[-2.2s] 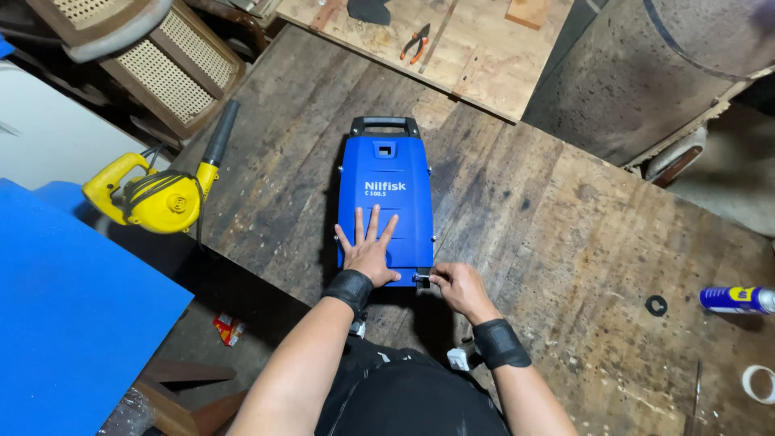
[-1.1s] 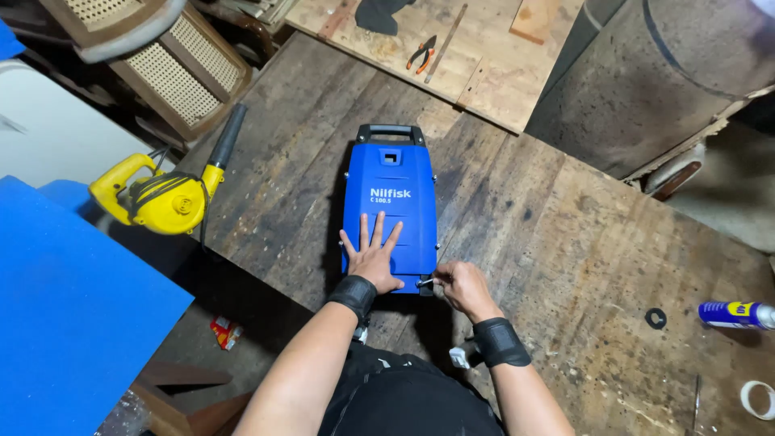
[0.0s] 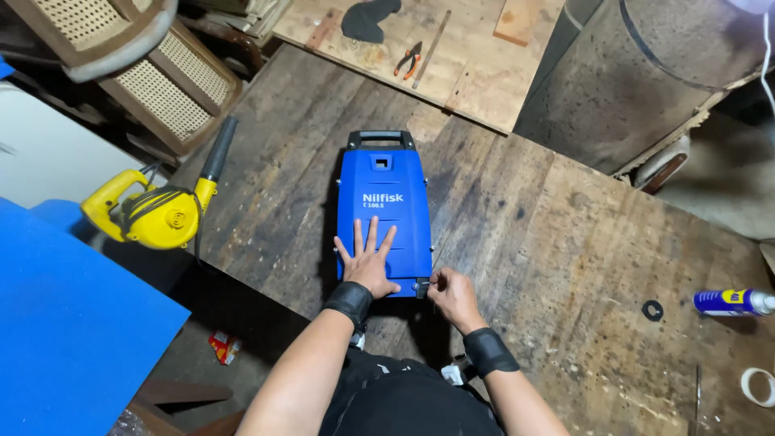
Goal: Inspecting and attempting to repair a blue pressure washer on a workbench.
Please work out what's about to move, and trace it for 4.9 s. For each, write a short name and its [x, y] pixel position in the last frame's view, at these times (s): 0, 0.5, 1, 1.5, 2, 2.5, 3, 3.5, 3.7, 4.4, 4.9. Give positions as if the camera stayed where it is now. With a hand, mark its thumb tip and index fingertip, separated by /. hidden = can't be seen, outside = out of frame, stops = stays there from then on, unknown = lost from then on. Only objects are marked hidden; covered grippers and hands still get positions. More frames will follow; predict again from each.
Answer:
small metal hex key: [427, 283] [422, 284] [421, 282] [420, 284] [418, 284] [419, 285] [421, 284] [433, 275] [431, 275] [410, 285] [394, 293]
left hand: [400, 293]/[393, 226] [398, 293]/[392, 226] [397, 293]/[393, 226] [398, 293]/[392, 226] [397, 292]/[392, 226] [397, 292]/[392, 225] [398, 292]/[393, 225] [397, 292]/[390, 225] [397, 292]/[391, 225] [391, 285]/[390, 225] [385, 312]/[389, 225]
right hand: [432, 283]/[435, 279] [428, 286]/[429, 283] [424, 282]/[427, 280] [424, 289]/[426, 287] [418, 287]/[426, 288] [420, 289]/[422, 286] [418, 285]/[417, 283] [417, 286]/[449, 273] [415, 286]/[450, 281] [397, 290]/[393, 289] [399, 294]/[398, 290]

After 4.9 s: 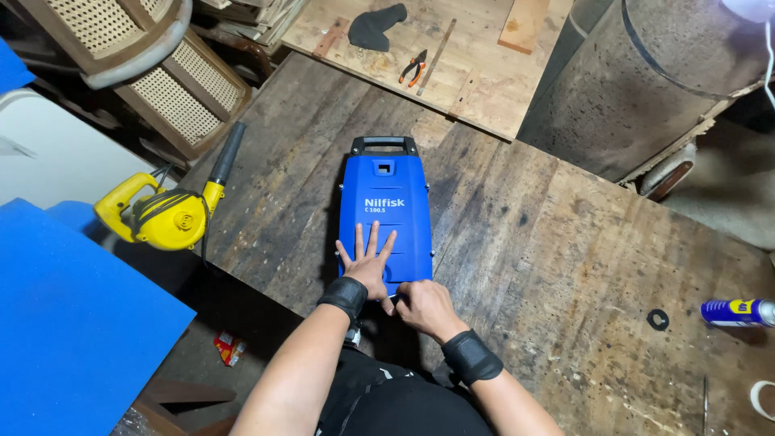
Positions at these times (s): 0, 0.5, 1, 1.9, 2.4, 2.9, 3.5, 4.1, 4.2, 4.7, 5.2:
small metal hex key: [397, 297] [421, 288] [422, 287] [425, 283] [427, 276] [399, 279] [409, 280] [420, 282] [420, 283] [420, 280] [408, 286]
left hand: [388, 316]/[392, 230] [390, 311]/[390, 228] [393, 307]/[391, 229] [418, 291]/[393, 229] [417, 292]/[393, 228] [400, 304]/[391, 228] [395, 306]/[383, 227] [398, 301]/[386, 228] [397, 299]/[387, 228] [401, 293]/[391, 227] [401, 292]/[392, 225]
right hand: [402, 298]/[401, 294] [431, 295]/[418, 288] [428, 289]/[427, 283] [425, 285]/[421, 278] [423, 285]/[427, 269] [400, 284]/[399, 273] [411, 306]/[408, 302] [425, 287]/[421, 276] [421, 286]/[418, 279] [428, 286]/[419, 276] [416, 289]/[411, 283]

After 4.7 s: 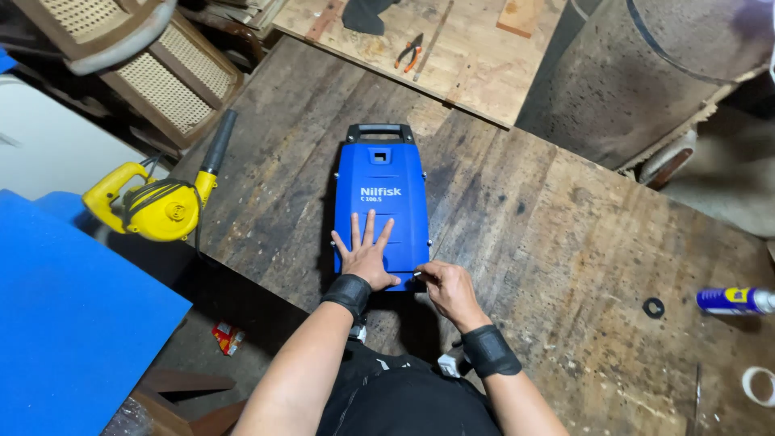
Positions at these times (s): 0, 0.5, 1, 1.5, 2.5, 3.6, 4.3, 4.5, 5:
small metal hex key: [419, 274] [406, 279] [406, 276] [407, 275] [403, 273] [402, 278] [407, 271] [402, 276] [407, 271]
right hand: [427, 279]/[417, 270] [415, 282]/[409, 277] [403, 282]/[408, 270] [410, 265]/[407, 281] [403, 263]/[407, 282] [405, 274]/[406, 282] [414, 262]/[402, 273] [403, 271]/[404, 283] [415, 258]/[403, 272]

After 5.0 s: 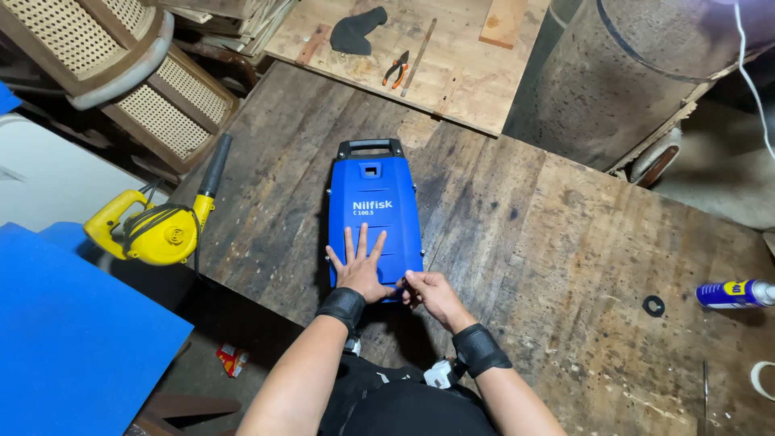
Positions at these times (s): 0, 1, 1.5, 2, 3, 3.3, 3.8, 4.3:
small metal hex key: [403, 285] [397, 292] [404, 283] [407, 285] [432, 254] [427, 250] stops
right hand: [410, 272]/[399, 286] [396, 292]/[399, 294] [413, 272]/[400, 286] [406, 285]/[398, 280] [443, 233]/[433, 252] [439, 230]/[428, 247] [430, 228]/[429, 247] [436, 225]/[425, 243]

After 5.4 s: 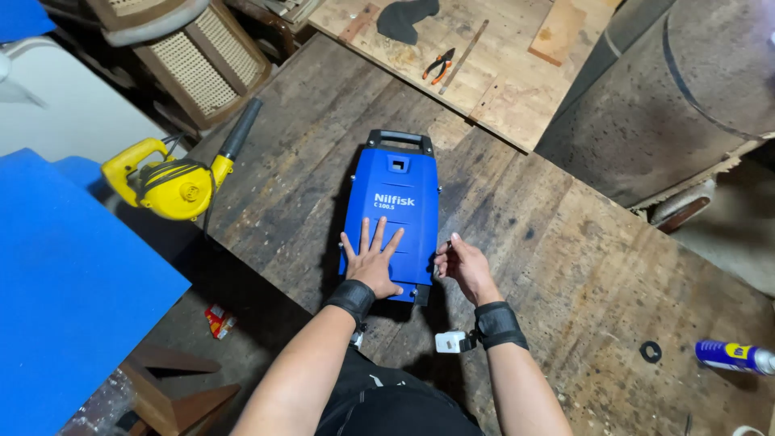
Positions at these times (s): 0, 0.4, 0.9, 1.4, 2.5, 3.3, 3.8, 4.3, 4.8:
blue Nilfisk pressure washer: [392, 219] [392, 219] [392, 219] [392, 219] [392, 219] [392, 219] [392, 219] [420, 258] [421, 259]
small metal hex key: [440, 257] [436, 264] [439, 257] [438, 261] hidden hidden [438, 263] [403, 314] hidden
left hand: [399, 297]/[400, 229] [400, 296]/[402, 228] [401, 294]/[402, 227] [401, 295]/[402, 227] [404, 272]/[397, 230] [408, 292]/[397, 226] [403, 298]/[394, 230] [402, 303]/[408, 267] [391, 312]/[392, 254]
right hand: [456, 234]/[441, 250] [438, 244]/[440, 255] [447, 255]/[439, 247] [452, 242]/[437, 239] [373, 340]/[391, 272] [420, 267]/[433, 240] [429, 273]/[432, 257] [407, 317]/[409, 315] [489, 274]/[498, 267]

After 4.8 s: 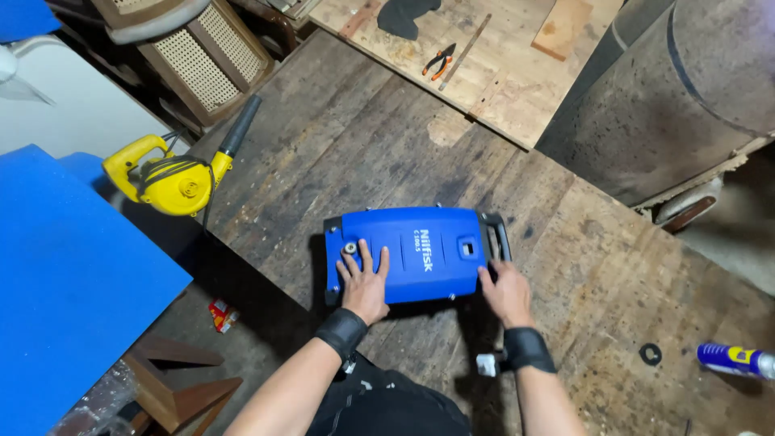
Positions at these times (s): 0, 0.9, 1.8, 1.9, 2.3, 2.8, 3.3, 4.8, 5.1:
left hand: [382, 306]/[383, 248] [417, 287]/[395, 213] [423, 275]/[398, 217] [421, 289]/[396, 214] stops
right hand: [481, 269]/[492, 263] [438, 296]/[463, 270] [384, 339]/[409, 280] [422, 318]/[438, 281] [457, 314]/[450, 305] [450, 307]/[452, 299] [446, 313]/[451, 310] [439, 306]/[440, 301] [439, 303]/[433, 299]

